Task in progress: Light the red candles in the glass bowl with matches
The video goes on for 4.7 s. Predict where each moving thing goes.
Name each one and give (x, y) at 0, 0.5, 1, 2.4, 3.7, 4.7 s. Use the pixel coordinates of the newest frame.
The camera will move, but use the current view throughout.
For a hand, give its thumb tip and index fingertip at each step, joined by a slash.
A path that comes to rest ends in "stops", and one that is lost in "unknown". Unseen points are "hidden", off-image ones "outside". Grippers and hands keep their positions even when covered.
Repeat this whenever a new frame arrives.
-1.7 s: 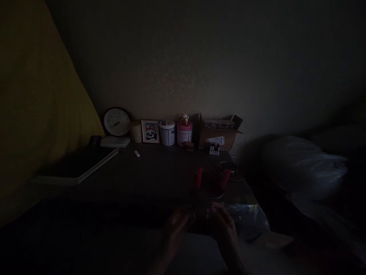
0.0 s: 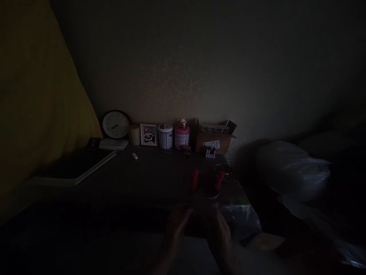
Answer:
small matchbox: (190, 211) (190, 208) (182, 208) (180, 213) stops
wooden match: hidden (211, 206) (220, 201) hidden (233, 173) (228, 174)
left hand: (188, 210)/(189, 205) (190, 211)/(190, 205) (180, 209)/(180, 203) (180, 209)/(180, 204) stops
right hand: (207, 218)/(200, 217) (213, 209)/(210, 203) (226, 207)/(224, 205) unknown

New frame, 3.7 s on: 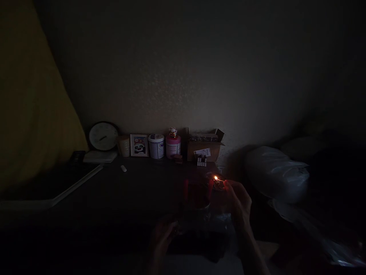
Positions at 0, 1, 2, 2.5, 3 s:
wooden match: (220, 180) (216, 181) (216, 182) (217, 181) (231, 187)
right hand: (226, 184)/(225, 185) (222, 184)/(221, 186) (221, 184)/(220, 185) (221, 184)/(220, 186) (238, 190)/(240, 192)

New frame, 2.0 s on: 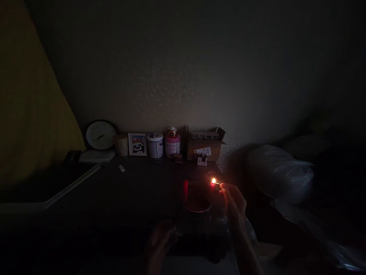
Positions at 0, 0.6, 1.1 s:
wooden match: (218, 183) (219, 183) (234, 189)
right hand: (223, 186)/(222, 187) (224, 186)/(222, 187) (242, 192)/(243, 194)

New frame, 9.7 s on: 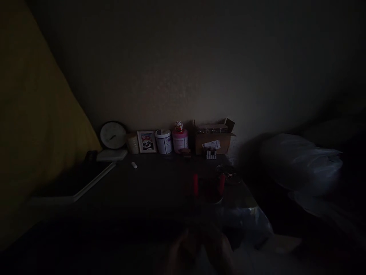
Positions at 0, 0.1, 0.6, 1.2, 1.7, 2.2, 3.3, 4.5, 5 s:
small matchbox: (190, 244) (191, 245) (190, 252) (193, 252) (194, 245) (190, 244) (193, 234) (190, 231) (192, 226)
left hand: (187, 230)/(193, 230) (187, 230)/(194, 239) (189, 234)/(198, 246) (193, 240)/(200, 236) (191, 239)/(196, 229) (187, 232)/(189, 219) (192, 238)/(190, 221) (191, 229)/(192, 221) (189, 227)/(190, 220)
right hand: (204, 223)/(199, 225) (204, 232)/(199, 241) (203, 246)/(196, 245) (201, 244)/(196, 244) (205, 241)/(200, 239) (202, 230)/(197, 229) (206, 232)/(200, 230) unknown

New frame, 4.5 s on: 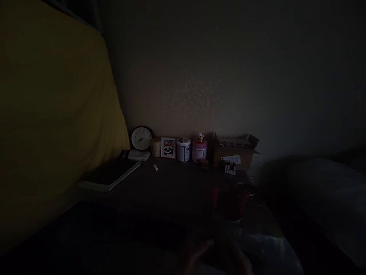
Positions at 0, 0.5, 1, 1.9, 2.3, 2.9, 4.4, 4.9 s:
small matchbox: (208, 244) (209, 240) (213, 240) (215, 237) (211, 237) (201, 232) (180, 235) (181, 235)
wooden match: hidden hidden hidden hidden hidden (240, 228) (248, 226) (248, 222)
left hand: (209, 241)/(210, 234) (207, 239)/(207, 233) (210, 238)/(210, 230) (215, 234)/(215, 230) (217, 232)/(216, 231) (200, 228)/(200, 227) (179, 229)/(180, 224) (180, 230)/(181, 224)

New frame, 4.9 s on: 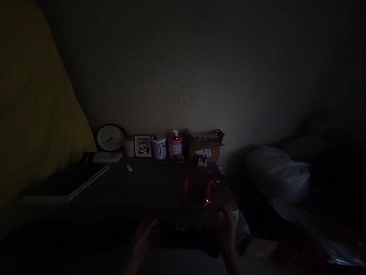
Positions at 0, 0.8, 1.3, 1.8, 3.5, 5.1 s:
wooden match: (210, 202) (215, 184) (216, 179) (214, 180) (256, 184) hidden
right hand: (215, 207)/(212, 206) (219, 188)/(219, 187) (220, 182)/(220, 182) (220, 181)/(218, 184) (248, 185)/(242, 188) unknown

